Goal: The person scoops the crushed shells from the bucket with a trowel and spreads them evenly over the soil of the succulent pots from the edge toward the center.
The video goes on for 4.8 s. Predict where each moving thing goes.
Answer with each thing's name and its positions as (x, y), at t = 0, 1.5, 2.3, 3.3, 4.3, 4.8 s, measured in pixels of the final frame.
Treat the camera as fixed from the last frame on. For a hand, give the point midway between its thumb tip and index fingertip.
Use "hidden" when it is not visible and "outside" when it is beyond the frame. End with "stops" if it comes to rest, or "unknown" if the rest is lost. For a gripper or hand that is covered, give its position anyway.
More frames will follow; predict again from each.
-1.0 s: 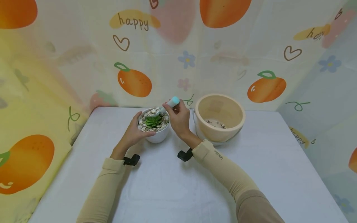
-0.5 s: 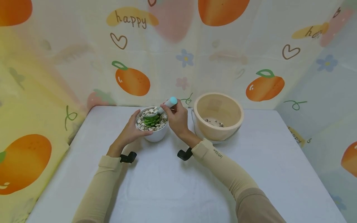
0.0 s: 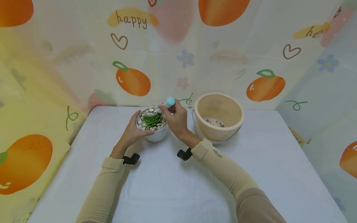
light blue garden trowel: (161, 108) (161, 109) (161, 108) (162, 106) (171, 106) (176, 105)
right hand: (159, 105) (158, 107) (158, 105) (158, 101) (170, 97) (177, 95)

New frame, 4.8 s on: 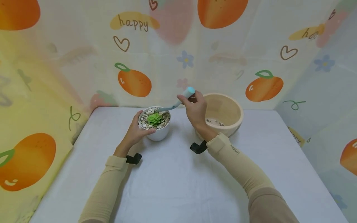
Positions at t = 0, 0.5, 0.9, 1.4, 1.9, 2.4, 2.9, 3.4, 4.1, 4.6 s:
light blue garden trowel: (176, 105) (181, 103) (187, 102) (196, 98) (212, 95) (223, 93) (222, 99) (220, 103) (213, 108) (216, 110)
right hand: (178, 95) (183, 94) (189, 93) (200, 88) (217, 83) (228, 81) (226, 86) (222, 92) (213, 99) (215, 102)

